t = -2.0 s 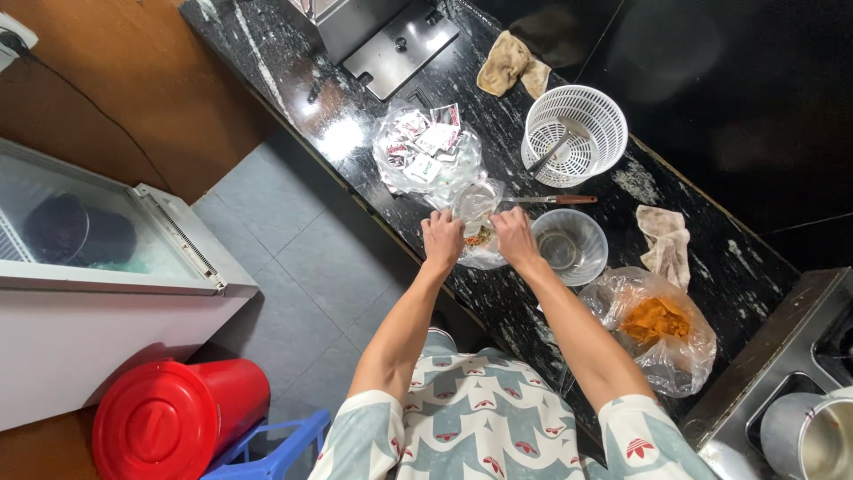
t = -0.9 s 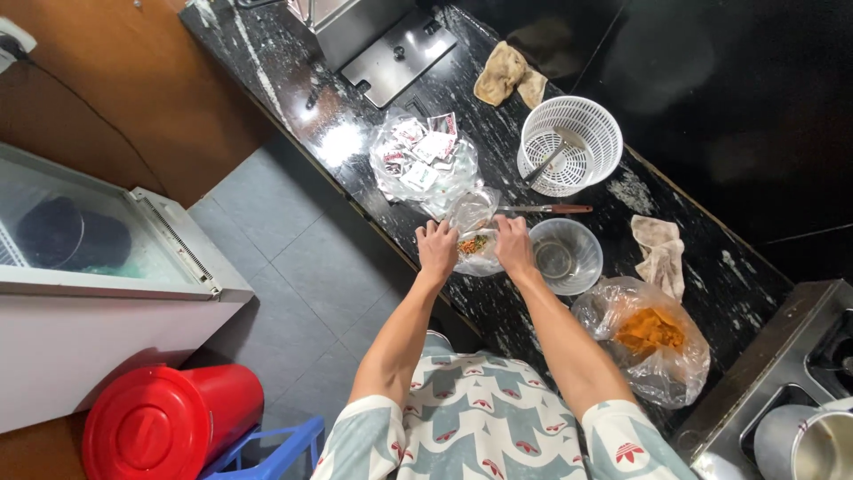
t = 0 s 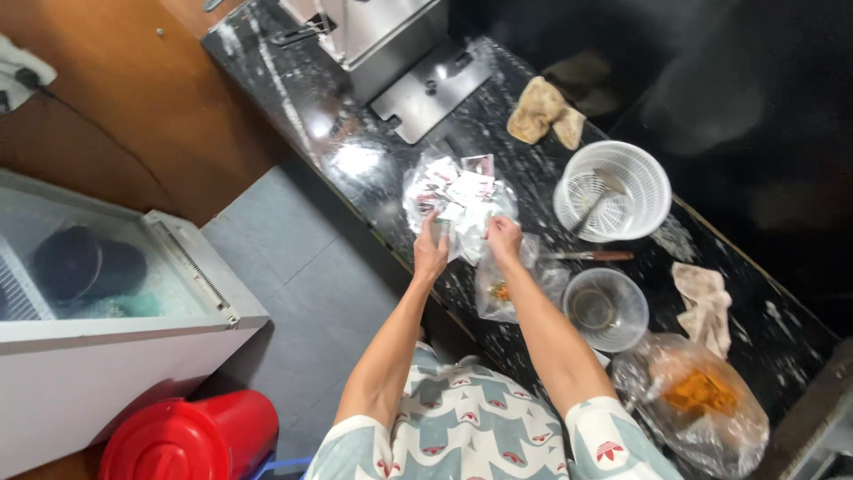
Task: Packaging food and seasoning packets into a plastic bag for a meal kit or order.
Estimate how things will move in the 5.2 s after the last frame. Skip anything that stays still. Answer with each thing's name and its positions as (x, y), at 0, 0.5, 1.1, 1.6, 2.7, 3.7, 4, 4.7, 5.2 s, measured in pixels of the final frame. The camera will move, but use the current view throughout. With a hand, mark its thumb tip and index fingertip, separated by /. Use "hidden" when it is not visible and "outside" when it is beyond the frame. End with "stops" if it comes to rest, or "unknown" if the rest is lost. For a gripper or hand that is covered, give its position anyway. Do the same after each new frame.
small clear plastic bag with chopped food: (507, 289) (507, 289) (517, 299) (514, 313) (514, 320) (500, 300) (487, 293) stops
white and green seasoning packets: (469, 233) (473, 250) (488, 283) (520, 261) (508, 287) (501, 267) (493, 271) (474, 272) (483, 267)
left hand: (446, 233)/(437, 211) (478, 258)/(469, 240) (491, 254)/(485, 242) (500, 268)/(495, 246) (504, 273)/(502, 250) (492, 265)/(497, 262) (480, 252)/(481, 249) (471, 259)/(463, 263) (470, 267)/(477, 257)
right hand: (489, 217)/(491, 219) (487, 242)/(488, 240) (540, 260)/(538, 259) (543, 260)/(544, 259) (517, 271)/(515, 269) (507, 252)/(509, 251) (511, 261)/(512, 265) (492, 283)/(493, 273) (502, 277)/(499, 272)

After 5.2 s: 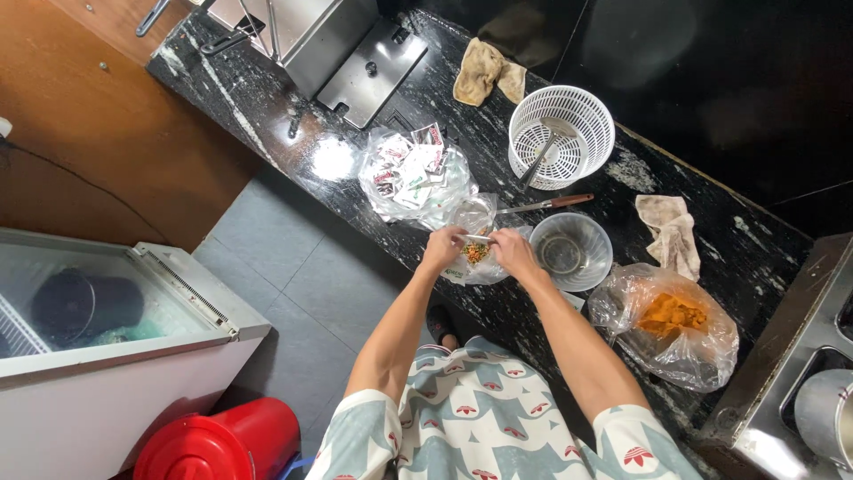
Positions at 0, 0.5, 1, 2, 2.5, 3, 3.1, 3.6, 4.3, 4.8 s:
right hand: (494, 244)/(490, 240) (495, 239)/(491, 234) (497, 240)/(493, 236) (496, 231)/(494, 229) (497, 229)/(494, 226) (486, 240)/(494, 229) (490, 241)/(495, 229) (490, 234)/(493, 231) (491, 236)/(493, 231) (507, 236)/(511, 233)

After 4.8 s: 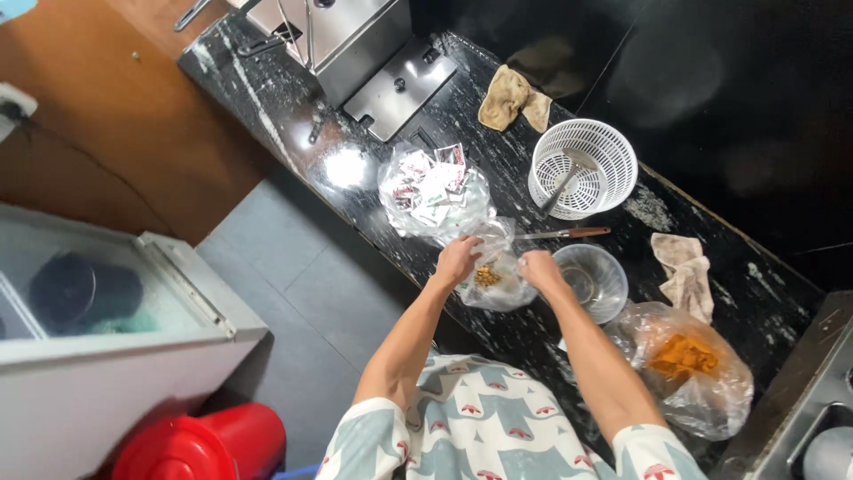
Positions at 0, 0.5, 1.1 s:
small clear plastic bag with chopped food: (492, 276) (500, 301) (500, 301)
white and green seasoning packets: (462, 220) (459, 225) (510, 264)
left hand: (478, 255)/(479, 242) (447, 220)/(446, 216) (501, 272)/(500, 254)
right hand: (515, 264)/(519, 261) (473, 229)/(473, 237) (524, 275)/(520, 281)

